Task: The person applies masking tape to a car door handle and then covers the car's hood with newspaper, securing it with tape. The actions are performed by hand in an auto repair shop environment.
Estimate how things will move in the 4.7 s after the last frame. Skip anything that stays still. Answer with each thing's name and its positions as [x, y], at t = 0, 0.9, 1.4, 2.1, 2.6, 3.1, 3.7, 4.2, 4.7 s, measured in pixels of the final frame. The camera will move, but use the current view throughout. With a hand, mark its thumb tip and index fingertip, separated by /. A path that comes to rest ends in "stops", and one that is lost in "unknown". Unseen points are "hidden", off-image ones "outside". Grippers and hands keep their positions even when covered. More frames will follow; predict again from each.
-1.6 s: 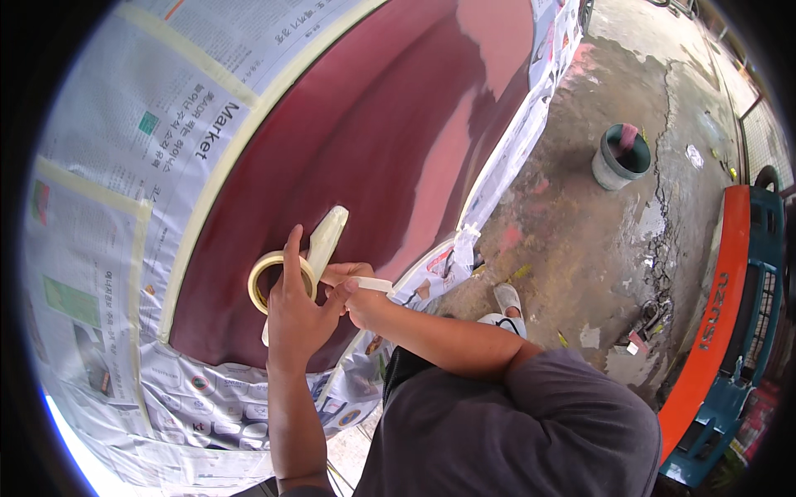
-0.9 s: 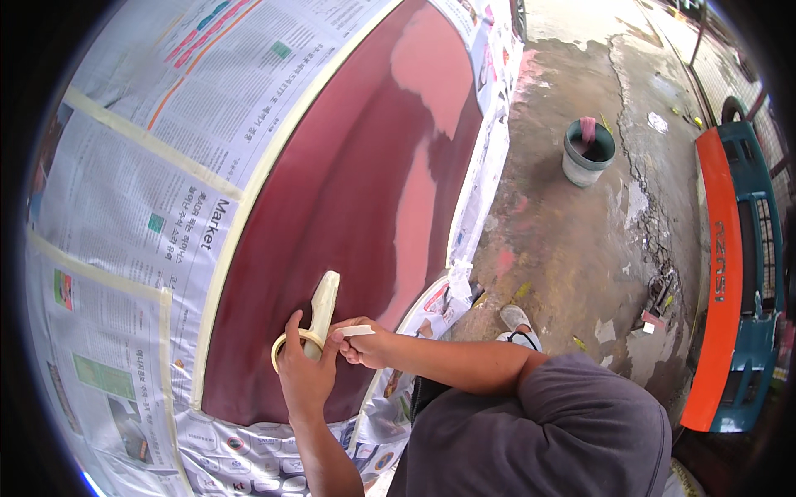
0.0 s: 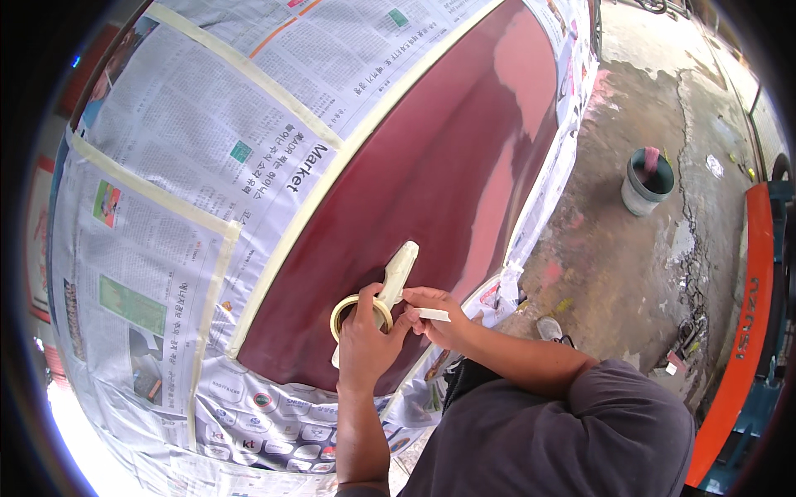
roll of masking tape: [358, 318] [359, 318] [359, 318] [357, 322] [357, 318] [362, 309] [365, 369] [466, 380] [450, 367]
short strip of masking tape: [432, 314] [425, 324] [426, 329] [419, 336] [417, 334] [423, 304] [428, 380] [488, 370] [473, 334]
left hand: [417, 312]/[380, 288] [415, 315]/[379, 290] [416, 319]/[379, 288] [410, 328]/[373, 293] [406, 322]/[372, 282] [408, 298]/[376, 268] [406, 369]/[383, 354] [472, 372]/[479, 373] [458, 349]/[464, 352]
right hand: [410, 290]/[402, 298] [402, 281]/[393, 288] [390, 290]/[386, 297] [397, 289]/[382, 292] [398, 276]/[381, 287] [420, 269]/[396, 287] [433, 276]/[401, 297] [467, 257]/[422, 275] [474, 352]/[470, 343]

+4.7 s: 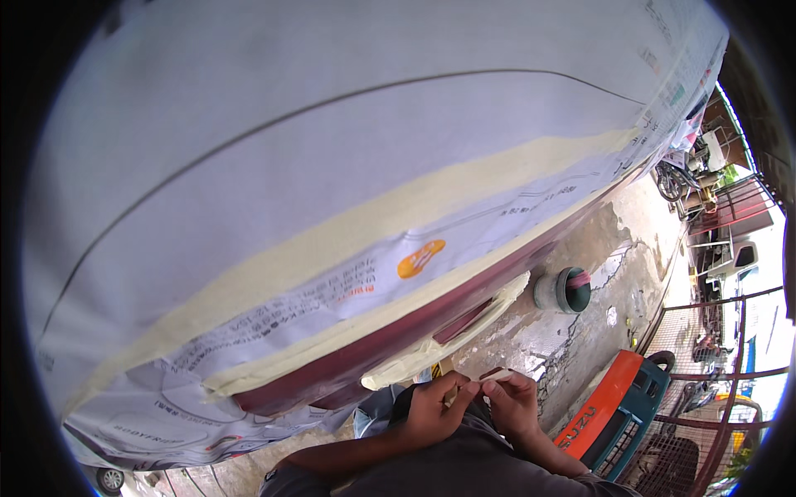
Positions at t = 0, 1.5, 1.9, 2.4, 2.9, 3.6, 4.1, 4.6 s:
roll of masking tape: [450, 398] [443, 427] [408, 365] [398, 347] [389, 349] [397, 353] [487, 457] [447, 446]
left hand: [474, 385]/[471, 388] [463, 441]/[462, 432] [443, 370]/[457, 302] [422, 348]/[453, 273] [419, 345]/[441, 279] [430, 355]/[439, 293] [514, 466]/[537, 433] [458, 495]/[497, 467]
right hand: [484, 393]/[483, 382] [416, 329]/[422, 336] [414, 321]/[407, 333] [403, 319]/[397, 335] [408, 316]/[403, 333] [432, 309]/[435, 324] [486, 312]/[456, 303] [498, 316]/[484, 297]

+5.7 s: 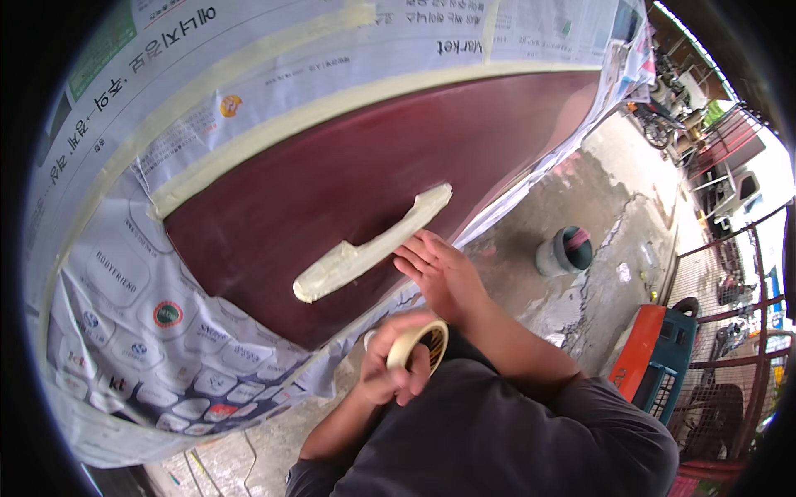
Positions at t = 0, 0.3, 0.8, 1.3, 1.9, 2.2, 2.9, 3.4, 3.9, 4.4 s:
roll of masking tape: [418, 347] [466, 341] [495, 334] [484, 329] [489, 310] [474, 208] [466, 162] [465, 162] [466, 164] [512, 175]
short strip of masking tape: hidden hidden hidden hidden [385, 298] [407, 232] [392, 200] [390, 206] [405, 206] hidden
left hand: [399, 377]/[431, 313] [378, 335]/[432, 278] [457, 330]/[459, 319] [443, 320]/[442, 320] [420, 279]/[388, 299] [403, 236]/[383, 252] [370, 213]/[358, 222] [372, 215]/[348, 213] [393, 219]/[395, 203] [403, 214]/[403, 200]
right hand: [433, 237]/[407, 235] [500, 313]/[465, 329] [519, 364]/[515, 352] [497, 354]/[496, 335] [486, 322]/[484, 315] [443, 228]/[447, 199] [400, 192]/[414, 191] [397, 194]/[409, 192] [409, 190]/[411, 194] [465, 195]/[462, 190]

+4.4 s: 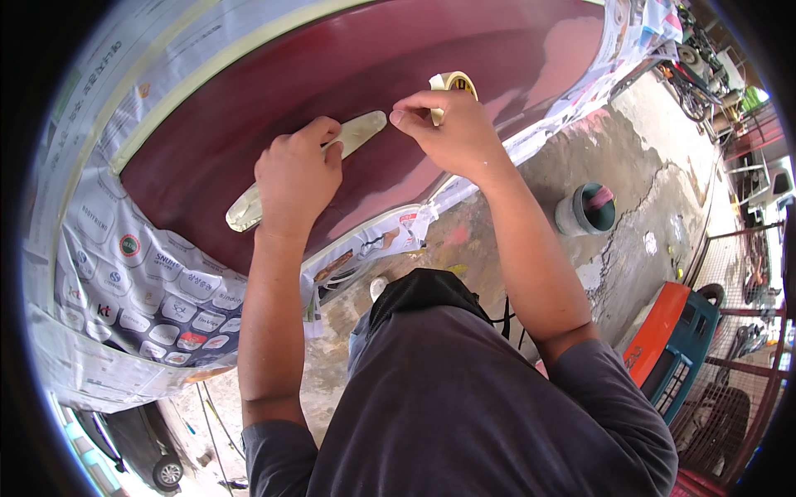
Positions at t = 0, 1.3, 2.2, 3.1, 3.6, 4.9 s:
roll of masking tape: [453, 94] [459, 140] [419, 223] [421, 246] [391, 237] [383, 201]
short strip of masking tape: hidden hidden hidden [340, 206] [350, 206] [340, 168]
left hand: [333, 145]/[333, 132] [337, 152]/[325, 130] [371, 188]/[360, 164] [350, 230]/[331, 235] [346, 232]/[326, 214] [326, 184]/[334, 178]
right hand: [391, 119]/[397, 115] [435, 157]/[427, 129] [416, 258]/[399, 178] [393, 235]/[387, 222] [373, 193]/[374, 200] [366, 155]/[363, 161]

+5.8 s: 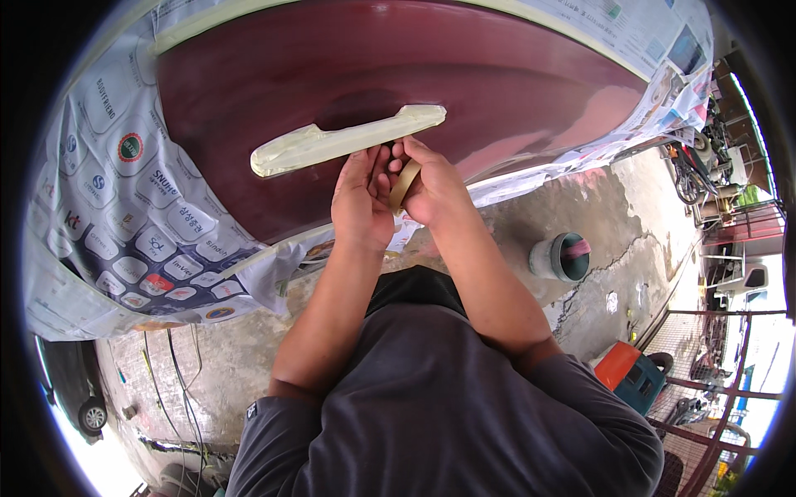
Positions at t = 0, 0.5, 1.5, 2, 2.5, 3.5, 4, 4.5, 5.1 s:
roll of masking tape: [405, 184] [402, 188] [390, 193] [396, 187] [395, 187] [389, 187] [394, 188] [438, 212] [468, 265]
left hand: [355, 151]/[366, 140] [353, 151]/[370, 140] [347, 157]/[349, 152] [349, 149]/[357, 141] [347, 150]/[355, 141] [348, 146]/[360, 135] [340, 149]/[363, 138] [371, 169]/[378, 132] [338, 148]/[343, 117]
right hand: [407, 135]/[402, 141] [417, 134]/[398, 140] [390, 144]/[389, 147] [396, 137]/[395, 145] [399, 137]/[399, 144] [394, 137]/[392, 141] [404, 136]/[404, 148] [450, 170]/[427, 164] [474, 237]/[457, 228]

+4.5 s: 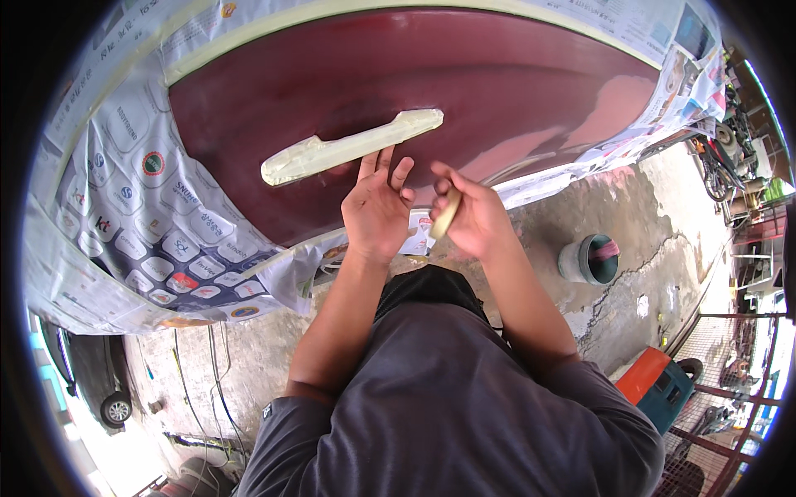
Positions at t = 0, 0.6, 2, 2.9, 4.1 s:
roll of masking tape: [445, 214] [479, 266] [475, 229] [490, 229] [420, 301]
left hand: [373, 174]/[381, 139] [341, 156]/[345, 127] [328, 213]/[335, 182] [311, 185]/[319, 167] [392, 311]/[386, 286]
right hand: [455, 171]/[433, 167] [484, 238]/[468, 229] [489, 256]/[448, 237] [507, 252]/[461, 237] [425, 325]/[414, 259]

